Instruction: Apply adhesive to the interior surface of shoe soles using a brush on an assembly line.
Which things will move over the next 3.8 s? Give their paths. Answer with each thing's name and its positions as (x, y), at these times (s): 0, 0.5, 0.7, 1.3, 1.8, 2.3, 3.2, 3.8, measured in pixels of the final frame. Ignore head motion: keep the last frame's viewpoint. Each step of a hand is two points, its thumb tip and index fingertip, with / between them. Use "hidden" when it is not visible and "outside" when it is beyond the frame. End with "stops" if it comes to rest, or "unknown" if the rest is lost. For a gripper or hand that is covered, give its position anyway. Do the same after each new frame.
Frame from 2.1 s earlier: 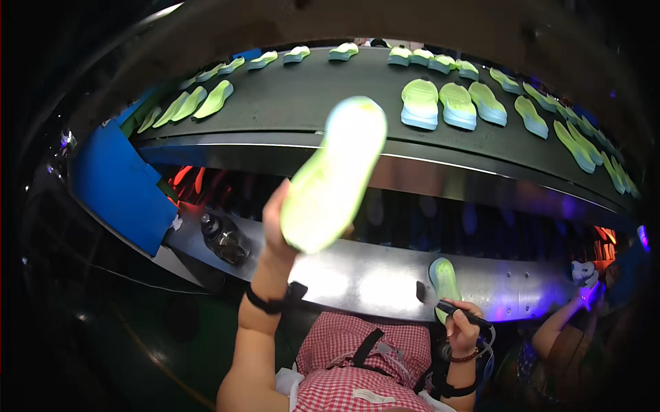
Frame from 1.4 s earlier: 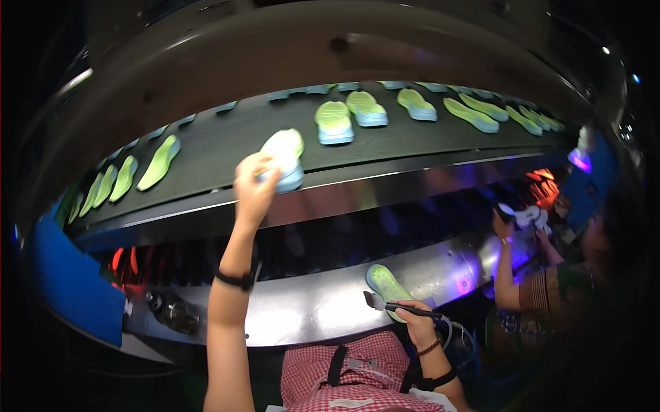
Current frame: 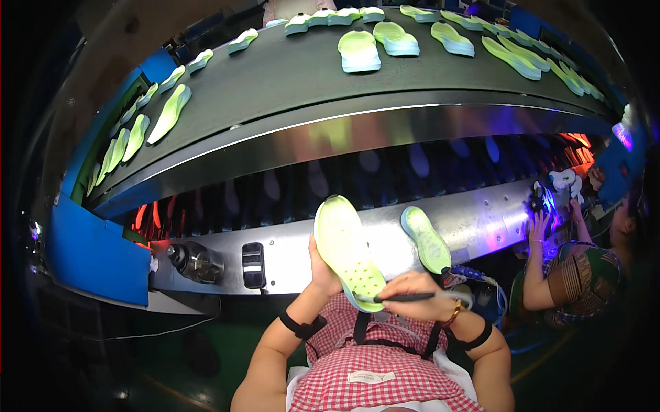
black-handled glue brush: (400, 298) (403, 268) (413, 277) (412, 276) (404, 300) (415, 295) (418, 291) (405, 275)
green and blue shoe sole: (349, 253) (355, 250) (330, 244) (319, 233) (353, 222) (392, 256) (334, 258) (344, 260)
left hand: (313, 235)/(354, 226) (313, 233)/(364, 222) (283, 239)/(338, 215) (261, 236)/(317, 204) (316, 254)/(356, 236) (352, 266)/(378, 265) (292, 239)/(344, 228) (298, 243)/(347, 228)
right hand: (389, 302)/(383, 293) (391, 279)/(387, 266) (392, 297)/(387, 285) (401, 291)/(396, 278) (393, 311)/(384, 300) (415, 312)/(401, 307) (412, 303)/(408, 290) (390, 291)/(386, 280)

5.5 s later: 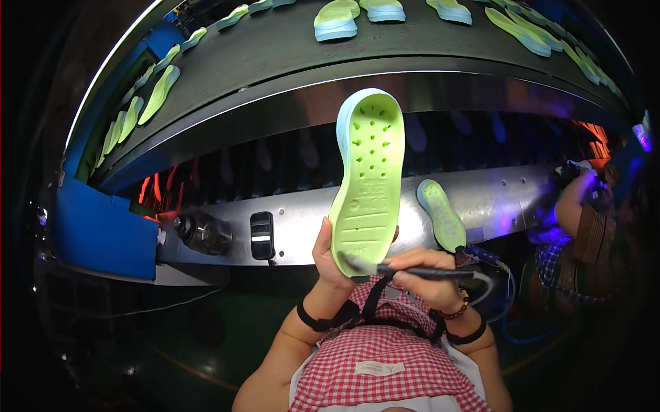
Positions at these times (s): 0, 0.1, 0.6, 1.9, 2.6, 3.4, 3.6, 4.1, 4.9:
black-handled glue brush: (410, 272) (415, 271) (420, 278) (438, 220) (446, 224) (458, 222) (448, 221) (397, 206) (412, 249)
green and blue shoe sole: (369, 183) (367, 182) (400, 194) (394, 219) (197, 52) stops
green and blue shoe sole: (336, 21) (336, 21) (336, 21) (336, 21) (336, 21) (313, 89) (342, 204) (390, 229) (374, 226)
left hand: (318, 220)/(364, 197) (319, 218)/(360, 196) (339, 207)/(379, 202) (360, 226)/(387, 224) (213, 76)/(231, 68) (287, 151)/(306, 130) (319, 204)/(364, 198) (350, 214)/(386, 204) (332, 207)/(379, 195)
right hand: (401, 280)/(396, 268) (402, 281)/(395, 265) (405, 292)/(397, 279) (432, 221)/(427, 212) (443, 227)/(438, 217) (458, 225)/(456, 214) (449, 222)/(446, 211) (389, 211)/(388, 201) (403, 258)/(396, 245)

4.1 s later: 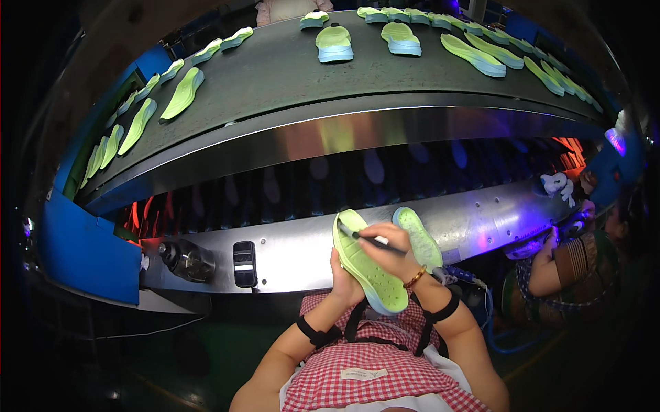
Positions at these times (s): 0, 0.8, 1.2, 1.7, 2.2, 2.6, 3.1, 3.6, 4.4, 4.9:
black-handled glue brush: (373, 241) (387, 282) (395, 306) (399, 295) (410, 297) (414, 301) (416, 292) (426, 312) (388, 304) (417, 281)
green and blue shoe sole: (368, 262) (351, 261) (317, 247) (308, 238) (366, 224) (389, 266) (370, 263) (334, 258) (340, 256) (327, 241)
left hand: (330, 248)/(365, 238) (312, 244)/(356, 232) (271, 250)/(323, 220) (255, 246)/(309, 210) (324, 255)/(359, 243) (359, 268)/(380, 266) (318, 260)/(341, 256) (279, 249)/(318, 238) (297, 241)/(348, 224) (281, 240)/(331, 215)
right hand: (366, 246)/(365, 237) (379, 290)/(372, 279) (384, 309)/(375, 298) (392, 300)/(384, 288) (394, 312)/(384, 302) (413, 310)/(400, 307) (415, 303)/(408, 296) (414, 323)/(407, 313) (375, 305)/(372, 297) (407, 292)/(404, 279)

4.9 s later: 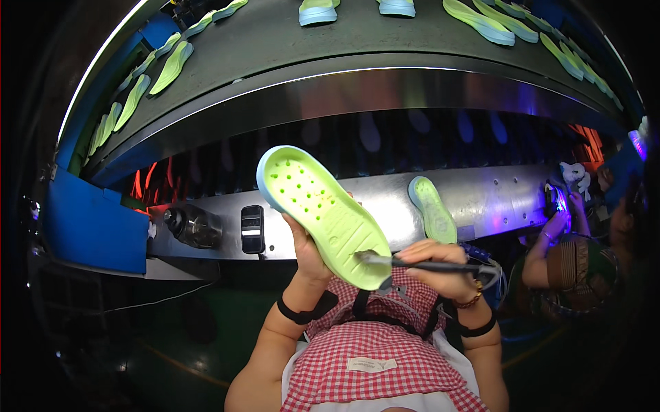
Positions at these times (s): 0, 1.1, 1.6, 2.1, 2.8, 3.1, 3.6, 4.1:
black-handled glue brush: (421, 265) (403, 270) (409, 288) (420, 277) (409, 243) (430, 202) (438, 228) (431, 225)
green and blue shoe sole: (325, 216) (355, 171) (395, 221) (382, 242) (386, 219) (374, 222) (257, 87) (215, 50)
left hand: (277, 214)/(331, 187) (306, 211)/(349, 189) (354, 219)/(377, 220) (361, 234)/(375, 241) (350, 222)/(373, 220) (348, 227)/(370, 223) (215, 117)/(259, 91) (318, 42)/(298, 13)
right hand: (409, 276)/(407, 262) (392, 284)/(383, 271) (409, 298)/(392, 292) (424, 282)/(405, 284) (402, 246)/(394, 237) (422, 201)/(421, 193) (442, 230)/(434, 222) (434, 223)/(427, 217)

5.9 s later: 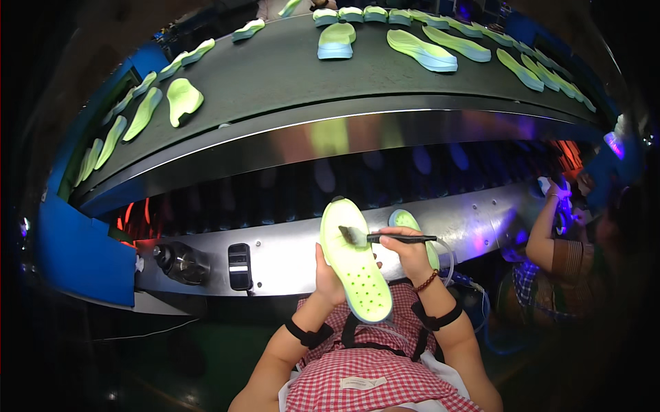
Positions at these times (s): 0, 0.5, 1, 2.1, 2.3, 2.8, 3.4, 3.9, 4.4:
black-handled glue brush: (390, 238) (387, 299) (383, 272) (395, 283) (397, 283) (393, 300) (413, 302) (423, 309) (412, 302)
green and blue shoe sole: (355, 260) (336, 257) (348, 265) (301, 241) (298, 241) (372, 235) (381, 270) (360, 270) (320, 263)
left hand: (314, 244)/(363, 238) (301, 242)/(343, 233) (308, 243)/(352, 233) (243, 252)/(293, 211) (243, 252)/(297, 210) (324, 265)/(355, 247) (349, 272)/(370, 275) (309, 274)/(336, 271) (292, 248)/(333, 232)
right hand: (382, 243)/(378, 234) (380, 300)/(375, 292) (374, 280)/(370, 268) (385, 294)/(379, 282) (389, 300)/(383, 288) (386, 312)/(376, 303) (412, 312)/(397, 310) (419, 312)/(408, 309) (401, 310)/(398, 298)

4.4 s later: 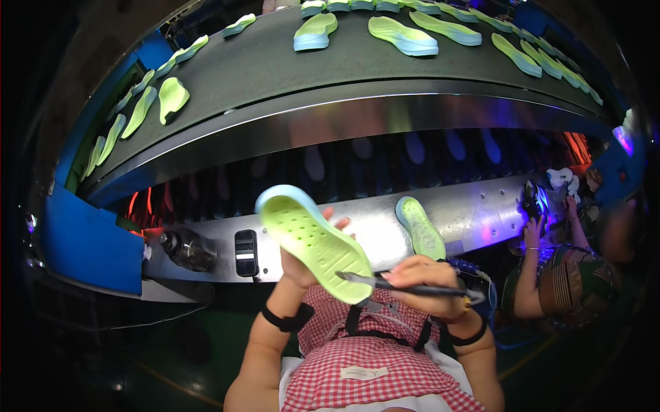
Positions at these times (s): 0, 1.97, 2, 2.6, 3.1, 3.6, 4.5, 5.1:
black-handled glue brush: (404, 286) (402, 280) (400, 275) (397, 280) (410, 299) (426, 290) (404, 260) (394, 242)
green and blue shoe sole: (315, 244) (331, 208) (332, 207) (341, 196) (389, 250) (379, 262) (378, 235) (372, 242)
left hand: (289, 230)/(330, 215) (301, 237)/(340, 213) (300, 235)/(340, 212) (301, 226)/(337, 206) (354, 242)/(374, 245) (353, 254)/(367, 259) (346, 243)/(365, 235) (356, 249)/(371, 242)
right hand: (393, 295)/(390, 282) (383, 298)/(379, 285) (383, 293)/(380, 279) (387, 291)/(379, 280) (411, 305)/(394, 301) (429, 291)/(412, 294) (400, 262)/(397, 253) (391, 244)/(396, 227)

